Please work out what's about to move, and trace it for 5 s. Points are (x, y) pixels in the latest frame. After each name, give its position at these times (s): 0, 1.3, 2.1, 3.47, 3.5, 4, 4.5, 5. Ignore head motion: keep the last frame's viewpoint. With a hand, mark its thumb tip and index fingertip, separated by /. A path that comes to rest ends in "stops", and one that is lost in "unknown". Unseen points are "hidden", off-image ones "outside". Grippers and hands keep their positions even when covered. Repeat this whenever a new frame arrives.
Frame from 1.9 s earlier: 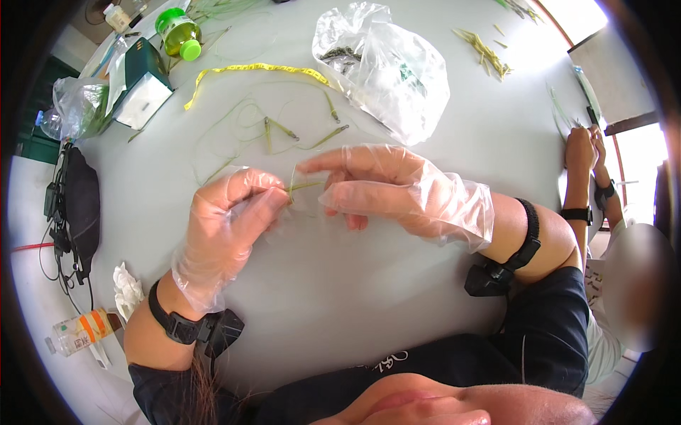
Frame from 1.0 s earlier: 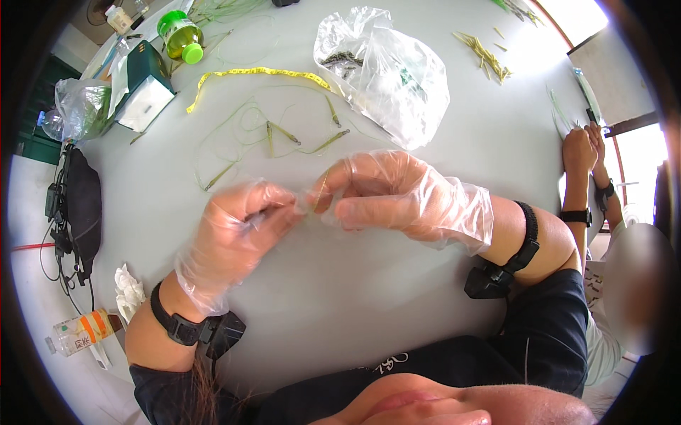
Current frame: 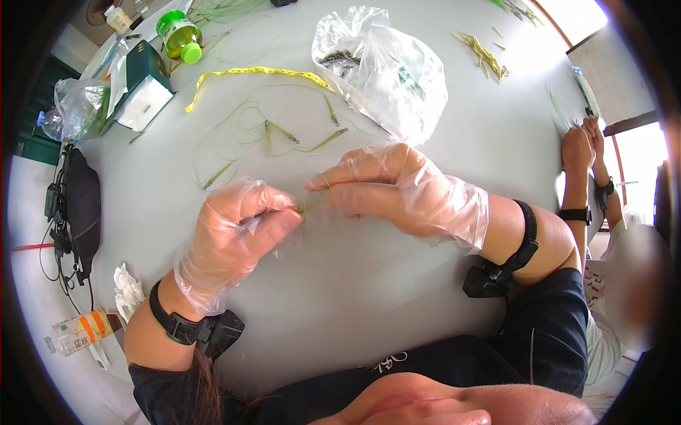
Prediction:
short green stem piece with thin line attached: (303, 209) (308, 192) (296, 177) (309, 197) (309, 197) (315, 206) (318, 212) (318, 204)
left hand: (294, 220)/(291, 216) (291, 215)/(294, 214) (275, 186)/(282, 194) (285, 203)/(286, 208) (285, 204)/(286, 209) (292, 215)/(290, 221) (297, 225)/(297, 220) (298, 216)/(297, 211)
right hand: (340, 206)/(323, 199) (364, 176)/(334, 157) (353, 258)/(341, 256) (353, 216)/(317, 188) (352, 214)/(317, 188) (350, 212)/(329, 191) (344, 216)/(343, 206) (346, 212)/(346, 205)

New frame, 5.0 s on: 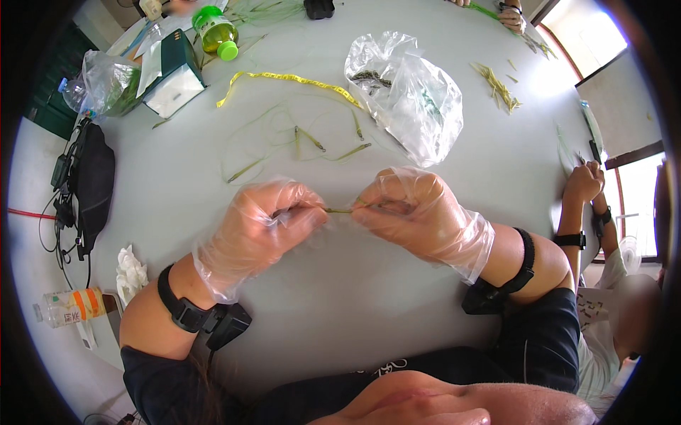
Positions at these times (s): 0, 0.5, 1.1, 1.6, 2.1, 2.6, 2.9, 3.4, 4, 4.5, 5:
short green stem piece with thin line attached: (338, 210) (339, 213) (340, 220) (341, 216) (339, 219) (341, 225) (342, 237) (335, 221) (343, 230) (337, 228) (333, 222)
left hand: (318, 220)/(317, 214) (320, 214)/(330, 205) (320, 227)/(328, 217) (319, 225)/(320, 215) (313, 229)/(317, 218) (326, 240)/(330, 228) (327, 241)/(330, 233) (315, 225)/(316, 220) (330, 243)/(327, 234) (308, 236)/(308, 236) (308, 230)/(307, 234)
right hand: (364, 220)/(364, 214) (363, 224)/(362, 220) (362, 230)/(361, 221) (363, 221)/(363, 214) (361, 226)/(360, 220) (360, 232)/(358, 225) (357, 246)/(351, 235) (361, 224)/(360, 219) (363, 229)/(362, 221) (363, 229)/(364, 222) (364, 223)/(367, 213)

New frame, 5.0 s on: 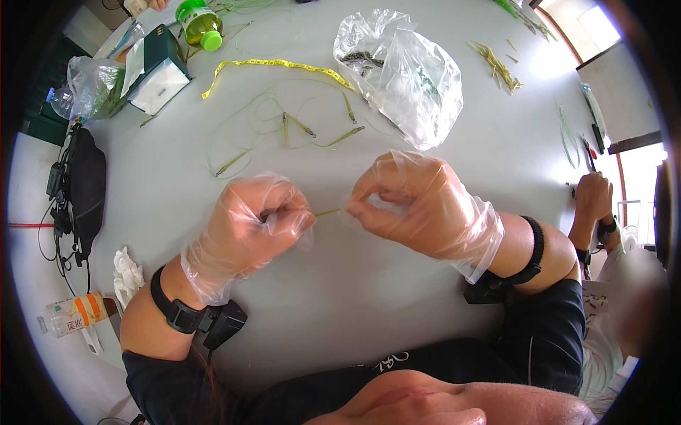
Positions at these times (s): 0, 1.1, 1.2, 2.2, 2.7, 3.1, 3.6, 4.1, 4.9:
short green stem piece with thin line attached: (327, 212) (332, 223) (332, 223) (332, 228) (331, 216) (329, 212) (329, 198) (341, 204) (331, 191)
left hand: (301, 222)/(299, 226) (331, 239)/(323, 229) (331, 241)/(323, 230) (313, 234)/(302, 235) (310, 224)/(299, 231) (304, 223)/(295, 227) (300, 219)/(304, 214) (323, 226)/(314, 214) (303, 199)/(307, 191)
right hand: (360, 212)/(363, 202) (348, 229)/(345, 220) (347, 228)/(345, 219) (360, 232)/(395, 227) (358, 218)/(393, 219) (360, 212)/(405, 216) (367, 170)/(367, 173) (357, 212)/(349, 197) (360, 198)/(359, 193)

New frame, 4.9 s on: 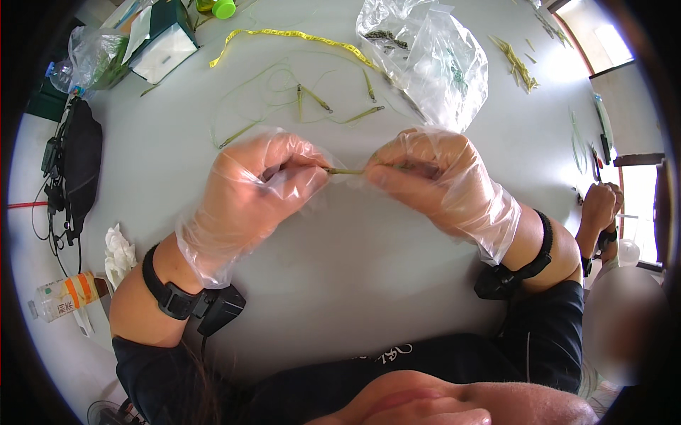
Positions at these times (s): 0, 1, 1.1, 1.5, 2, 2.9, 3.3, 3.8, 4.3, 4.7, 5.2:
short green stem piece with thin line attached: (346, 171) (334, 170) (325, 160) (284, 131) (261, 108) (289, 133) hidden hidden hidden hidden hidden
left hand: (315, 178)/(320, 170) (306, 171)/(308, 157) (293, 160)/(296, 150) (260, 127)/(259, 117) (241, 108)/(243, 104) (265, 139)/(265, 130) (280, 153)/(306, 139) (277, 143)/(290, 131) (281, 147)/(294, 137) (282, 138)/(297, 119) (285, 166)/(288, 133)
right hand: (377, 182)/(375, 176) (374, 186)/(372, 180) (375, 185)/(373, 179) (378, 196)/(371, 184) (463, 219)/(485, 156) (533, 36)/(516, 17) (446, 71)/(433, 70) (409, 56)/(399, 51) (418, 42)/(415, 37) (422, 33)/(414, 19) (339, 177)/(329, 162)

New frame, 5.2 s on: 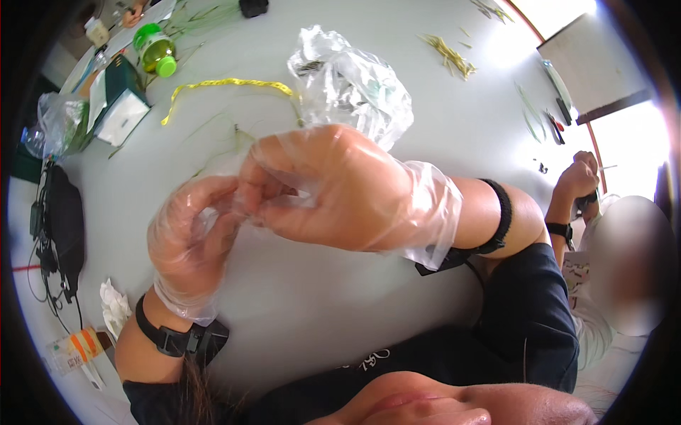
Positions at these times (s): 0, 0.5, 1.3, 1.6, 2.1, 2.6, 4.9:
thin green fishing line: (530, 115) (530, 115) hidden hidden (490, 89) (484, 91) (471, 95)
left hand: (233, 209)/(226, 182) (232, 219)/(229, 200) (238, 191)/(236, 185) (235, 195)/(235, 190) (238, 195)/(235, 189) (238, 195)/(235, 189) (245, 191)/(247, 182)
right hand: (273, 211)/(262, 201) (270, 206)/(263, 197) (528, 62)/(527, 55) (506, 76)/(507, 70) (467, 59)/(466, 49) (470, 73)/(473, 62) (299, 198)/(292, 171)

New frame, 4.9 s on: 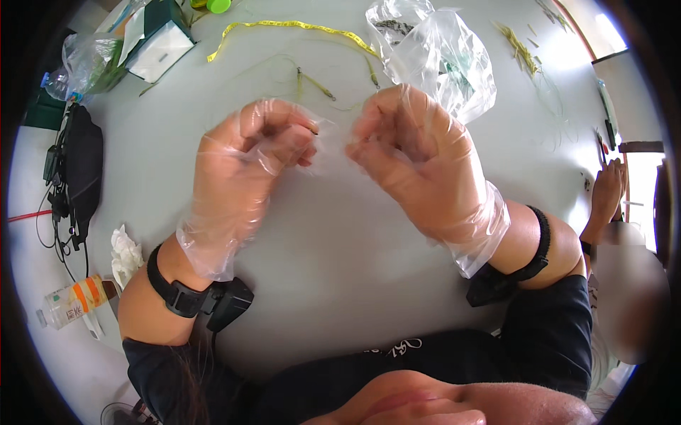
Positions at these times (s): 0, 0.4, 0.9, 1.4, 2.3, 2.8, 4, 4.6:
small metal fishing swivel: (316, 133) (316, 132) (309, 122) (312, 125) (318, 135) (324, 140) hidden (316, 152)
left hand: (310, 137)/(310, 128) (306, 135)/(309, 129) (289, 130)/(293, 114) (289, 133)/(296, 118) (292, 141)/(301, 131) (296, 147)/(304, 133) (311, 159)/(314, 146) (276, 126)/(279, 111)
right hand: (366, 156)/(367, 125) (369, 151)/(373, 134) (363, 147)/(355, 141) (344, 159)/(348, 157) (345, 159)/(348, 156) (343, 155)/(342, 148) (337, 165)/(335, 151) (343, 170)/(336, 158)

